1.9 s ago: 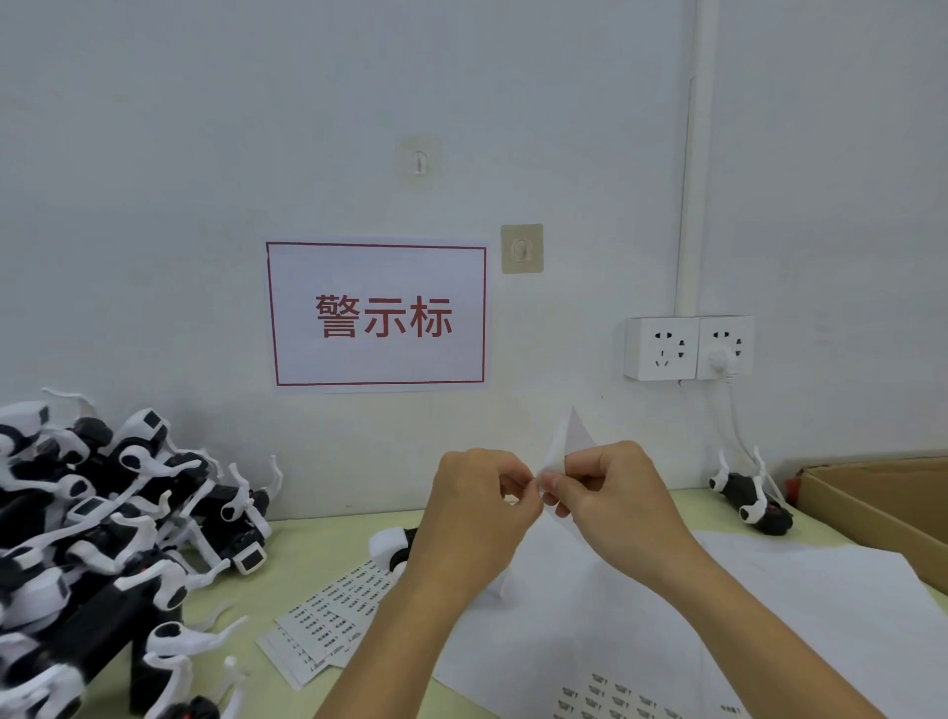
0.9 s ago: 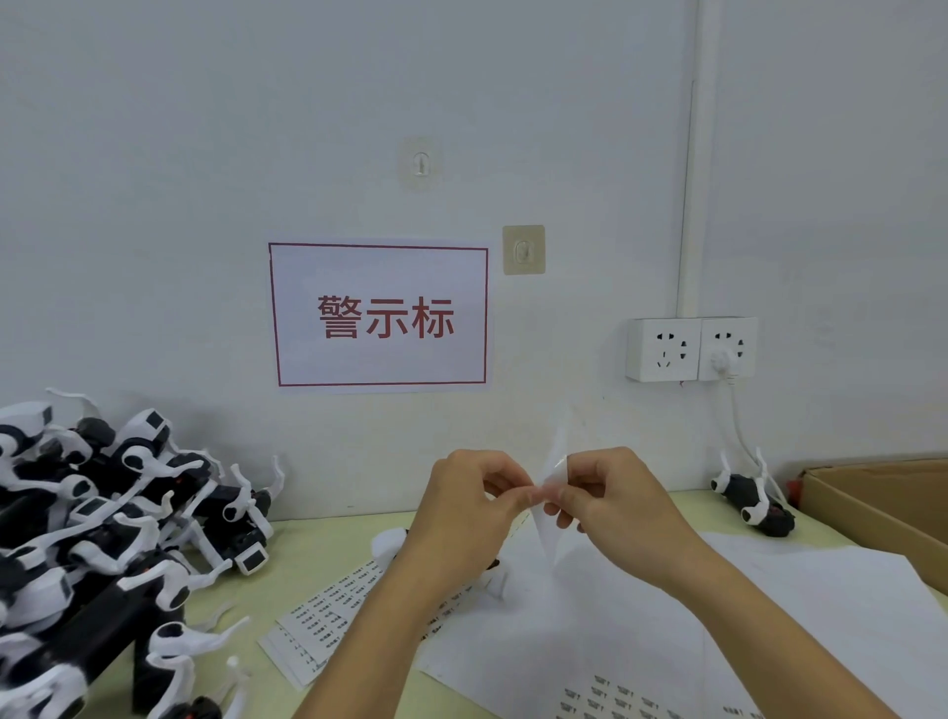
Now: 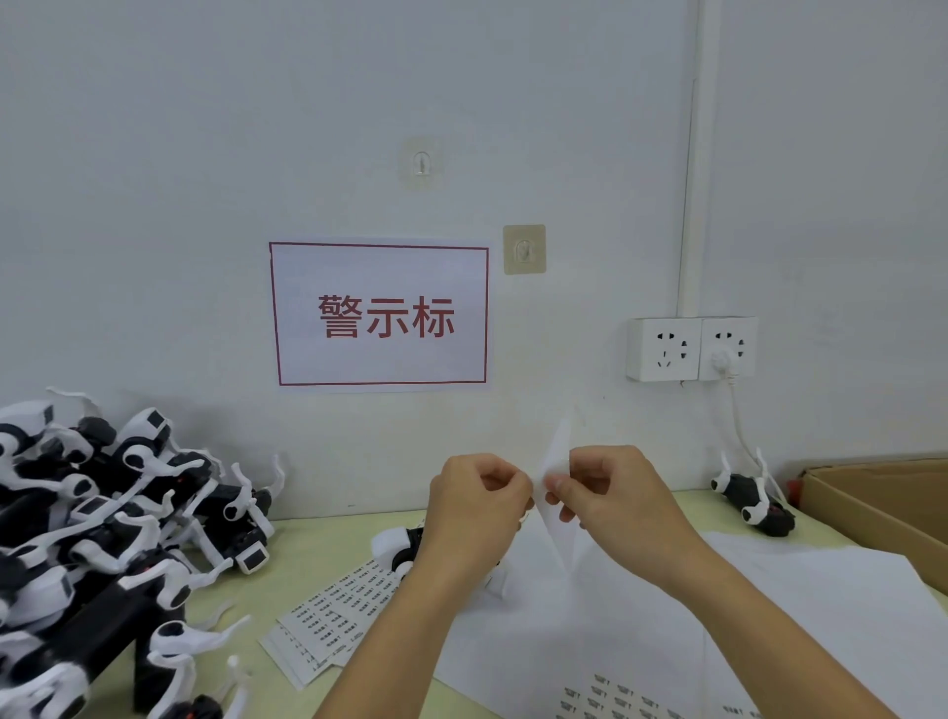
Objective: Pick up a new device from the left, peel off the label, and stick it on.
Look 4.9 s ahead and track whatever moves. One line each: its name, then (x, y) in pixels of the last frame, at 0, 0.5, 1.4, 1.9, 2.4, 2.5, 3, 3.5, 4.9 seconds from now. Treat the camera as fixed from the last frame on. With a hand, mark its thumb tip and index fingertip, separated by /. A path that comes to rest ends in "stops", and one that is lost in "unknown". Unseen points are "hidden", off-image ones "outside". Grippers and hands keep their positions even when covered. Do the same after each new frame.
white sheet of printed labels: (560, 497) (556, 472) (592, 556) stops
black and white robot dog toy: (410, 550) (410, 550) (410, 550) (410, 550) (410, 550) (410, 550) (410, 550) (410, 550) (453, 523)
small white printed label: hidden hidden hidden hidden (538, 444) (536, 451) (532, 464) (529, 467) (540, 480)
left hand: (517, 480)/(534, 493) (498, 475)/(509, 480) (479, 458)/(489, 463) (497, 460)/(511, 471) (504, 459)/(525, 443) (515, 460)/(533, 453) (524, 460)/(530, 469) (519, 462)/(529, 468) (454, 527)/(451, 516)
right hand: (552, 477)/(561, 506) (568, 465)/(557, 483) (569, 464)/(557, 473) (513, 492)/(486, 466) (553, 465)/(530, 448) (550, 470)/(528, 455) (555, 478)/(529, 467) (560, 473)/(543, 456) (546, 471)/(542, 485)

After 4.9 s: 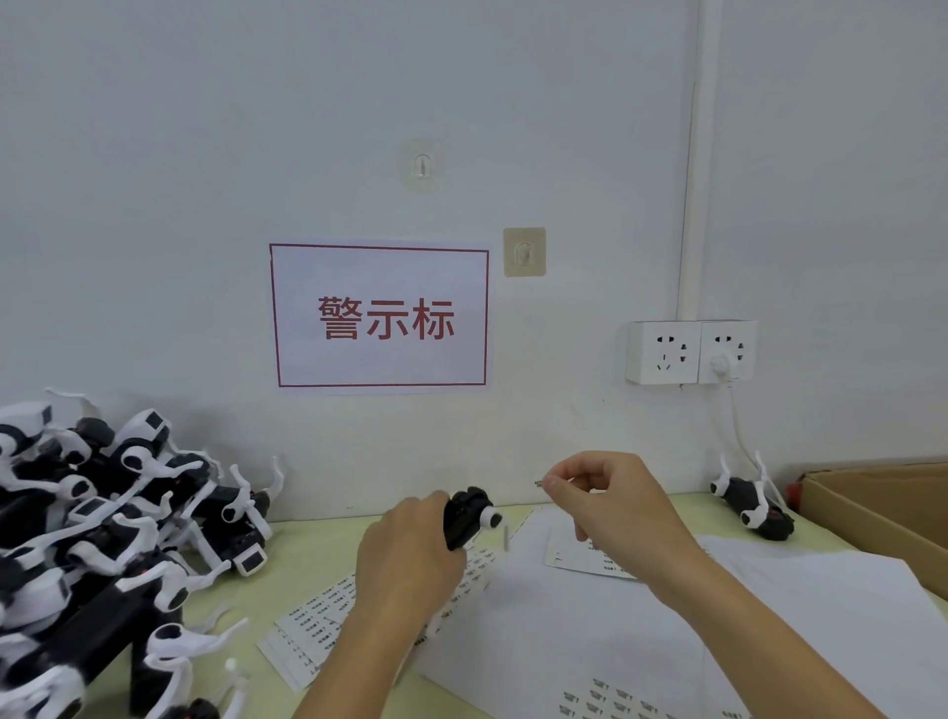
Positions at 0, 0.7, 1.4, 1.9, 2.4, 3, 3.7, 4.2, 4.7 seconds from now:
black and white robot dog toy: (452, 526) (499, 494) (500, 486) (499, 486) (500, 486) (499, 480) (500, 485) (490, 482) (485, 481)
small white printed label: (539, 483) (534, 489) (525, 483) hidden hidden hidden hidden (507, 460) (503, 457)
left hand: (453, 530)/(450, 519) (529, 510)/(539, 439) (532, 491)/(528, 428) (531, 481)/(524, 427) (527, 479)/(524, 429) (522, 472)/(527, 426) (526, 479)/(529, 432) (506, 474)/(514, 424) (497, 471)/(507, 423)
right hand: (546, 474)/(541, 488) (537, 477)/(542, 493) (532, 466)/(525, 479) (533, 466)/(524, 474) (530, 467)/(520, 473) (524, 480)/(522, 481) (524, 460)/(533, 474) (528, 476)/(495, 455) (539, 471)/(500, 447)

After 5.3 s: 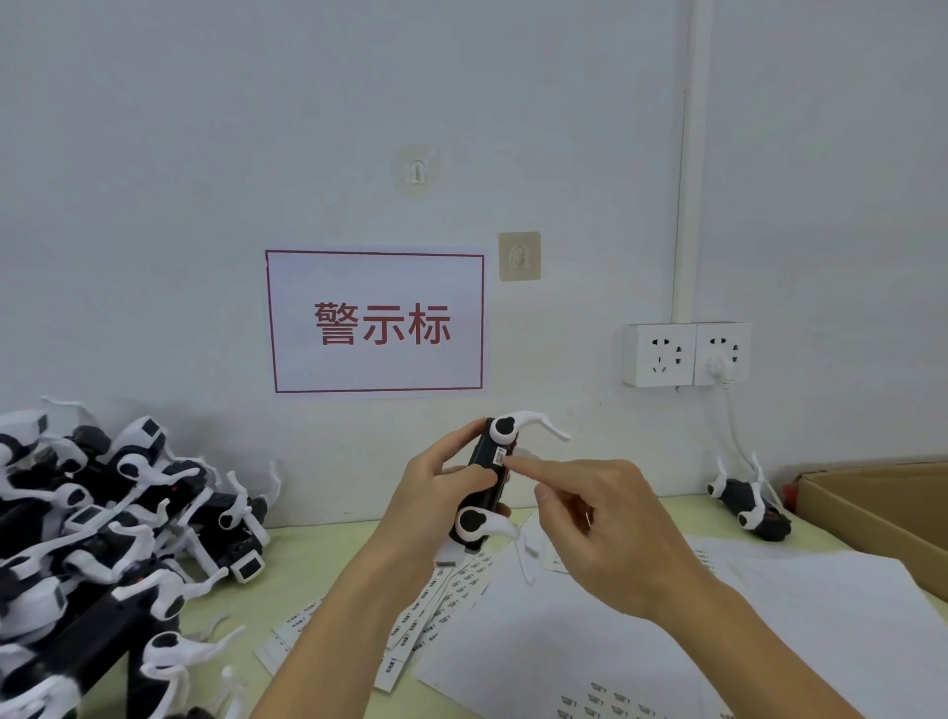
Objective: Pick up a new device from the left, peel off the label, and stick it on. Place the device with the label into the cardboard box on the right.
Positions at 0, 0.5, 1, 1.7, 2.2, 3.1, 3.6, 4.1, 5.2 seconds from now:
black and white robot dog toy: (483, 482) (493, 491) (516, 512) (542, 463) (537, 465) (761, 477) hidden hidden hidden
black and white robot dog toy: (218, 514) (218, 514) (218, 514) (218, 514) (218, 514) (218, 514) (218, 514) (218, 514) (261, 469)
small white printed label: (499, 457) (512, 473) (537, 518) (565, 469) (560, 480) hidden hidden hidden hidden
left hand: (494, 476)/(503, 419) (509, 477)/(515, 428) (532, 522)/(541, 478) (510, 465)/(491, 434) (493, 455)/(485, 435) (471, 487)/(478, 505) (486, 510)/(495, 516) (465, 485)/(459, 469) (302, 437)/(287, 437)
right hand: (544, 486)/(496, 460) (569, 453)/(539, 447) (537, 495)/(527, 473) (578, 458)/(576, 443) (580, 486)/(577, 464) (795, 482)/(773, 482) (684, 534)/(659, 538) (666, 573)/(640, 577) (666, 571)/(642, 576)

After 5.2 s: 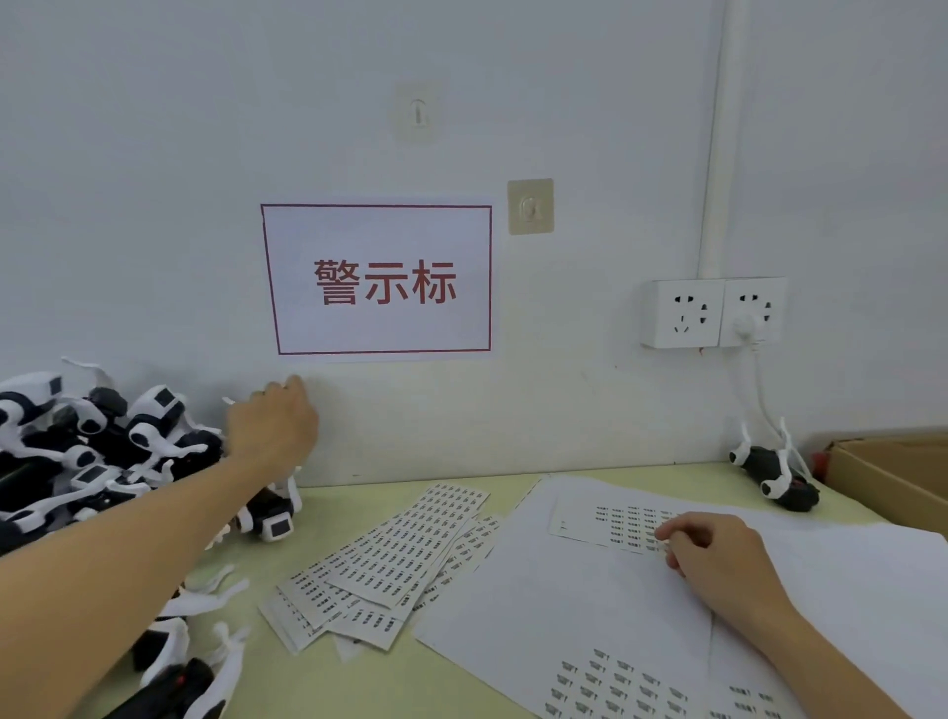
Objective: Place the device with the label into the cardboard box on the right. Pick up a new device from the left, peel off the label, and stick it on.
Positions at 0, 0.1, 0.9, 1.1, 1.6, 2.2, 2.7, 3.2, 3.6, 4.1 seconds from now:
white sheet of printed labels: (625, 526) (625, 526) (625, 526) (625, 526) (625, 526) (638, 528) (632, 517) (623, 456) (571, 390) (561, 396)
black and white robot dog toy: (259, 430) (317, 416) (429, 491) (414, 489) (413, 502) (412, 501) (414, 499) (404, 498) stops
left hand: (304, 399)/(290, 399) (333, 374)/(312, 379) (409, 501)/(414, 516) (401, 503)/(394, 510) (453, 495)/(446, 490) (447, 489)/(438, 485) (451, 493)/(433, 479) (513, 461)/(500, 436) (566, 423)/(579, 386) (539, 424)/(563, 393)
right hand: (679, 539)/(653, 544) (678, 539)/(651, 544) (676, 542)/(650, 549) (675, 545)/(647, 549) (692, 521)/(711, 494) (666, 532)/(723, 495) (675, 518)/(725, 444) (643, 451)/(693, 399) (587, 408)/(572, 423) (589, 415)/(567, 416)

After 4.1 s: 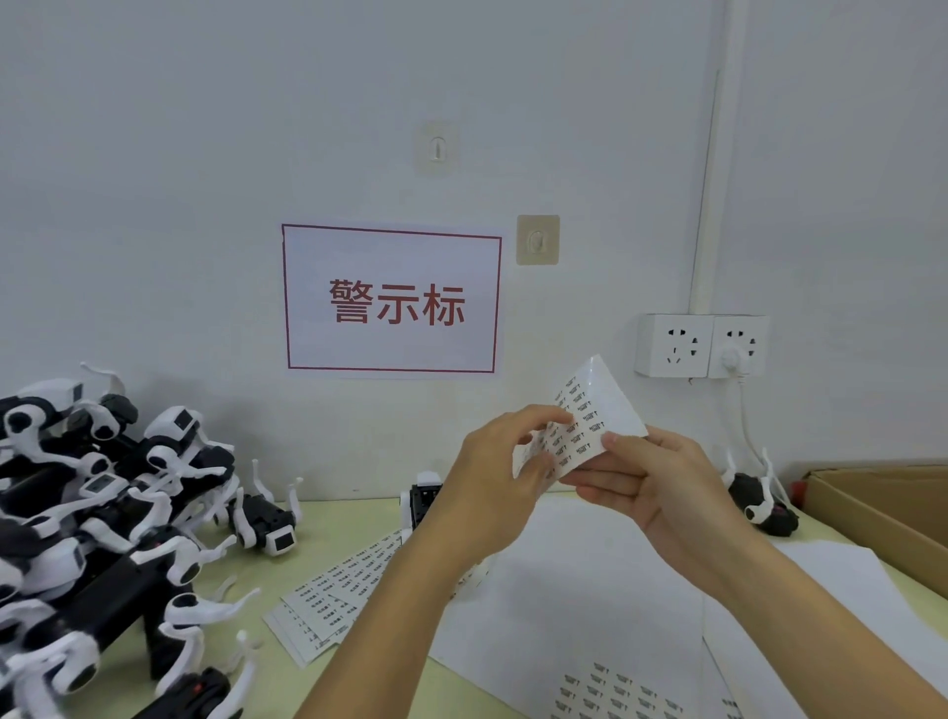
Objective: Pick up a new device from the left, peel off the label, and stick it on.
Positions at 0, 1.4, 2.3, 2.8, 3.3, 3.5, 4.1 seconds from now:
white sheet of printed labels: (585, 422) (590, 447) (590, 450) (591, 452) (592, 453) (588, 451) (576, 458)
left hand: (551, 446)/(574, 417) (567, 446)/(583, 457) (563, 448)/(578, 451) (566, 454)/(583, 460) (562, 445)/(577, 454) (563, 445)/(575, 456) (552, 457)/(561, 461)
right hand: (597, 439)/(577, 439) (579, 449)/(569, 469) (578, 450)/(563, 465) (583, 458)/(567, 470) (588, 458)/(571, 473) (585, 459)/(572, 481) (585, 458)/(563, 462)

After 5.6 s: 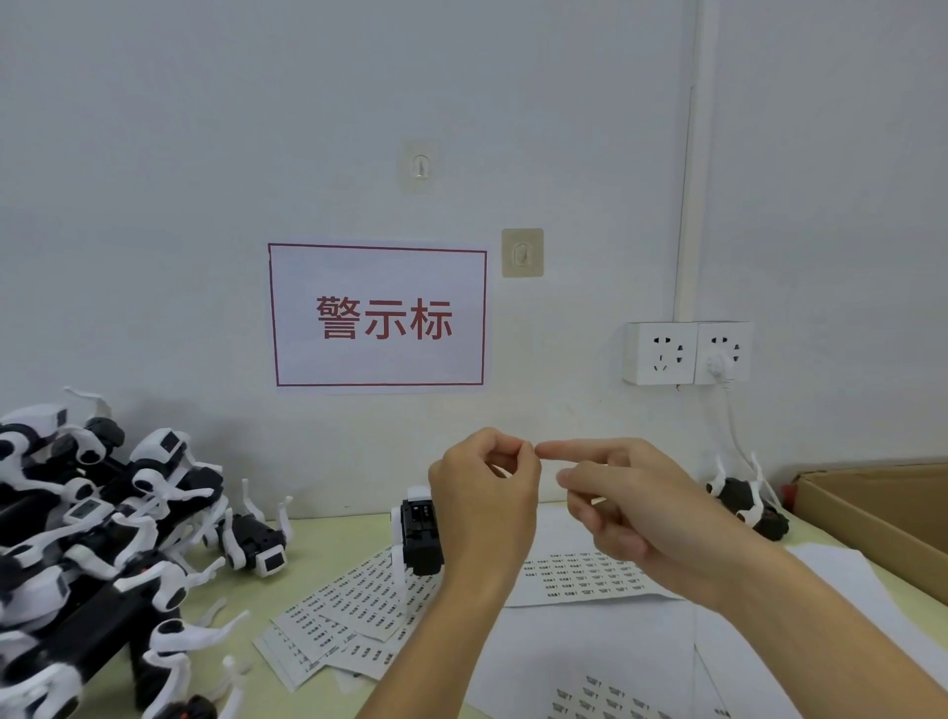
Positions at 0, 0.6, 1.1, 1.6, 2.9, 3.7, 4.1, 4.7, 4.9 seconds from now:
black and white robot dog toy: (421, 534) (421, 534) (421, 534) (421, 534) (421, 534) (421, 534) (437, 539) (443, 523) (463, 503)
small white printed label: hidden (556, 424) (557, 434) (566, 447) (570, 446) (581, 446) (572, 455) stops
left hand: (525, 443)/(539, 452) (521, 439)/(537, 419) (543, 433)/(553, 438) (560, 450)/(568, 454) (559, 445)/(566, 450) (384, 493)/(406, 469) (417, 570)/(380, 503) (461, 536)/(441, 509) (486, 523)/(456, 507)
right hand: (554, 476)/(527, 444) (574, 453)/(548, 421) (575, 459)/(549, 434) (585, 470)/(555, 453) (582, 440)/(578, 454) (590, 442)/(585, 455) (583, 451)/(578, 465) (574, 458)/(569, 469) (572, 455)/(570, 464)

